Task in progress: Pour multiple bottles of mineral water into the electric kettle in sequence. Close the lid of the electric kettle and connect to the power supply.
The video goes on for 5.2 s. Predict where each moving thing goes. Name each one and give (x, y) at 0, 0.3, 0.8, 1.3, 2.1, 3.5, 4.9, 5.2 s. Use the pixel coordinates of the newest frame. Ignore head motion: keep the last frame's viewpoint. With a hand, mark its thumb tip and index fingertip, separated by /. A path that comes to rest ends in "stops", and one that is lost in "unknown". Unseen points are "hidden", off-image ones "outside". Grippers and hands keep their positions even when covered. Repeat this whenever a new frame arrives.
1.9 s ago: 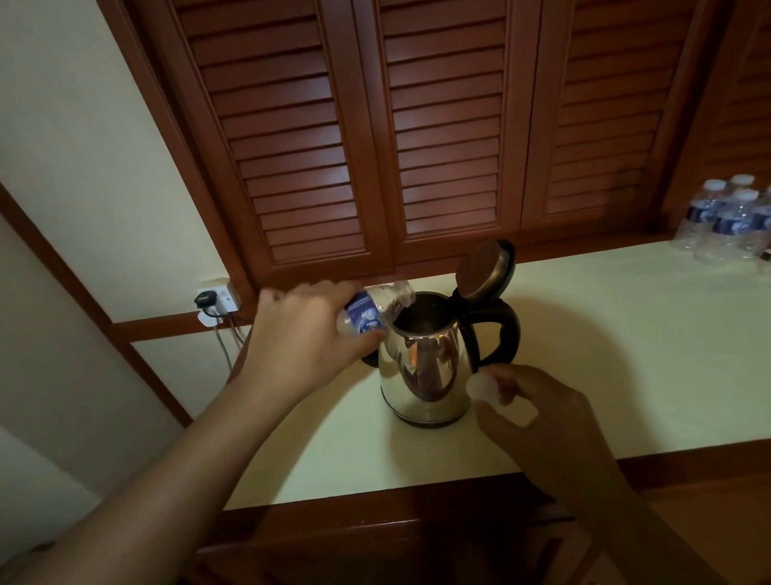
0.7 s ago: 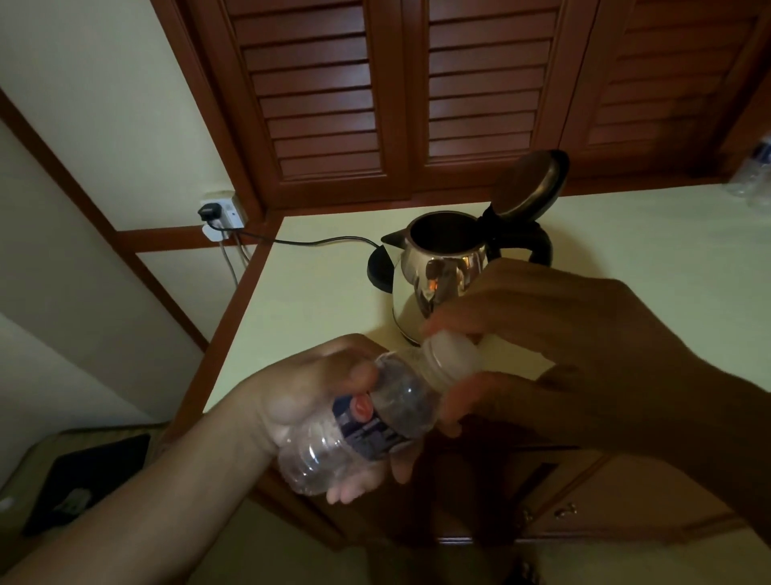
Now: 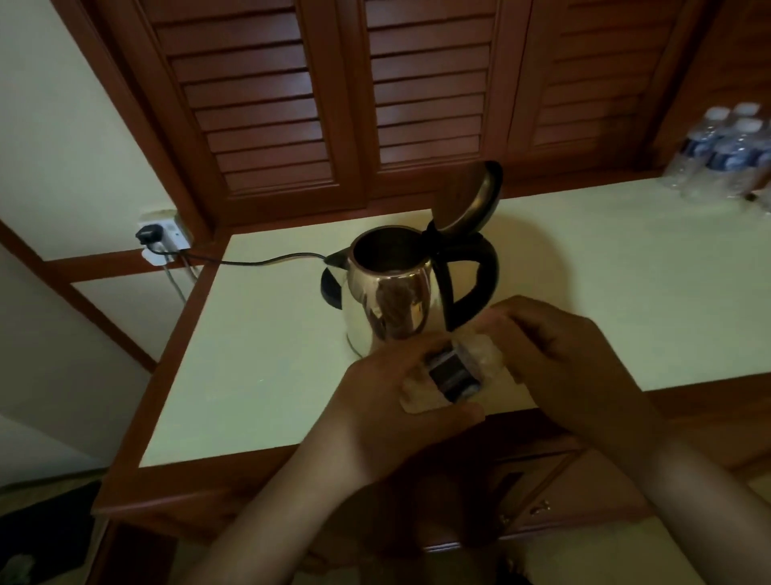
small clear water bottle with blue label: (449, 374) (573, 316) outside outside (756, 183) (759, 176) hidden hidden
white plastic bottle cap: (573, 309) (636, 278) outside outside (764, 150) (767, 142) hidden hidden
left hand: (478, 407)/(467, 341) (541, 357)/(549, 317) (752, 273)/(741, 229) outside (759, 210)/(731, 196) (748, 206)/(714, 208) (382, 304)/(386, 287) (334, 281)/(336, 265)
right hand: (491, 316)/(477, 340) (633, 288)/(604, 266) outside outside outside outside (507, 217)/(485, 207) (479, 199)/(458, 187)

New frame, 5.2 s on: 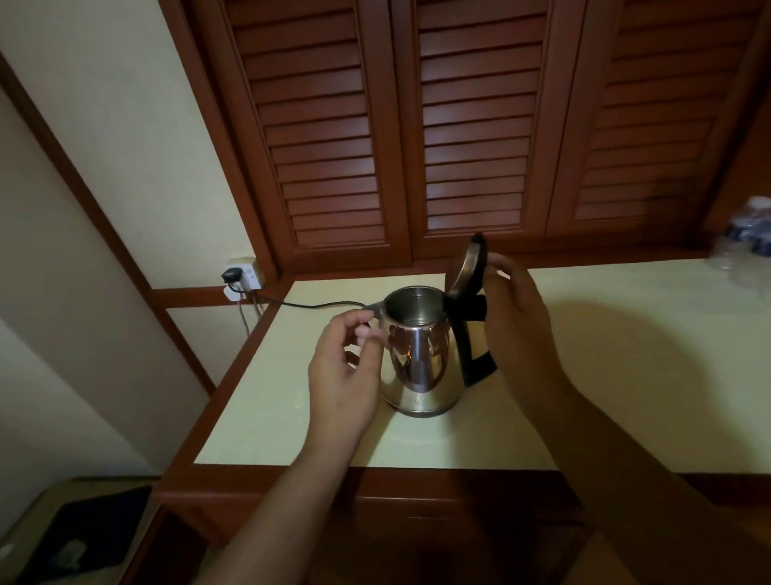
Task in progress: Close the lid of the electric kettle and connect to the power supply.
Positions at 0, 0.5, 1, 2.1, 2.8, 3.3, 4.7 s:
steel electric kettle with black handle and hinged lid: (420, 352) (419, 352) (418, 353) (416, 341) (368, 293) (373, 271) (388, 289)
left hand: (370, 325)/(373, 313) (348, 330)/(351, 317) (393, 349)/(358, 323) (439, 390)/(392, 319) (396, 346)/(345, 268) (388, 299)/(359, 247) (389, 331)/(371, 288)
right hand: (493, 272)/(478, 261) (430, 279)/(429, 264) (464, 289)/(464, 278) (472, 287)/(474, 317) (454, 231)/(447, 265) (440, 230)/(435, 240) (461, 246)/(440, 273)

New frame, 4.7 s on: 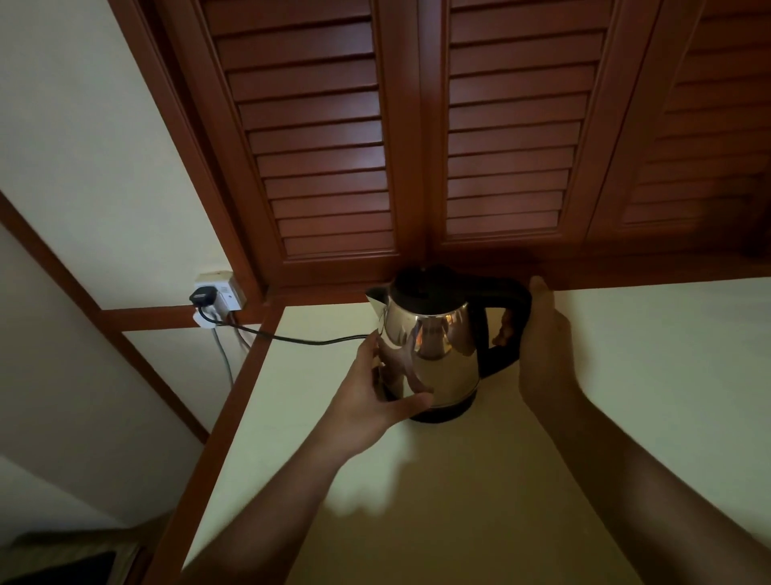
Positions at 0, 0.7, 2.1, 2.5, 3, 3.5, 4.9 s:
steel electric kettle with black handle and hinged lid: (429, 344) (430, 341) (426, 339) (428, 339) (427, 339) (430, 339) (432, 323)
left hand: (430, 402)/(400, 337) (425, 399)/(387, 341) (368, 383)/(390, 360) (370, 379)/(387, 360) (411, 393)/(397, 356) (412, 379)/(404, 365) (437, 334)/(413, 291)
right hand: (535, 283)/(503, 320) (536, 284)/(508, 319) (438, 409)/(444, 353) (439, 414)/(457, 354) (445, 404)/(463, 360) (453, 413)/(470, 372) (505, 245)/(486, 266)

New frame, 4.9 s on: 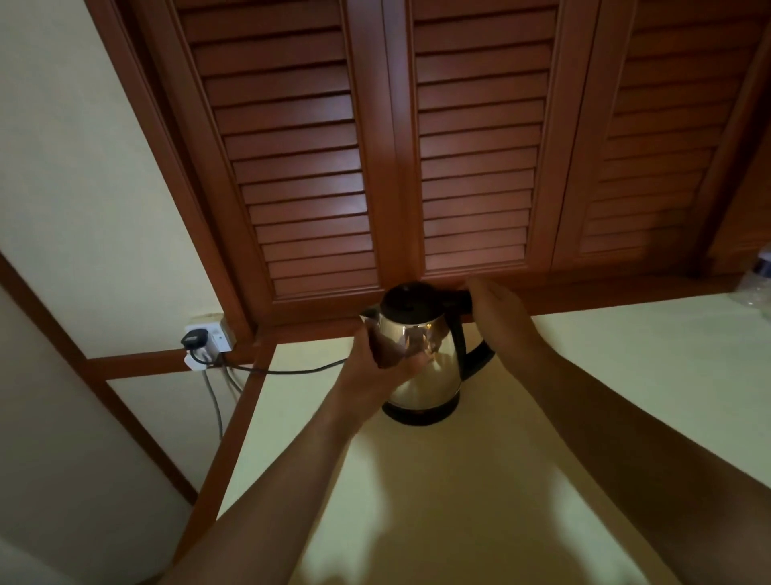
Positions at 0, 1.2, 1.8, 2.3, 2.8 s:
left hand: (423, 360)/(399, 323) (423, 407)/(399, 350) (411, 412)/(392, 384) (407, 407)/(387, 378) (415, 413)/(393, 374)
right hand: (475, 278)/(462, 298) (467, 285)/(465, 294) (460, 375)/(462, 356) (466, 384)/(478, 363) (467, 378)/(479, 353)

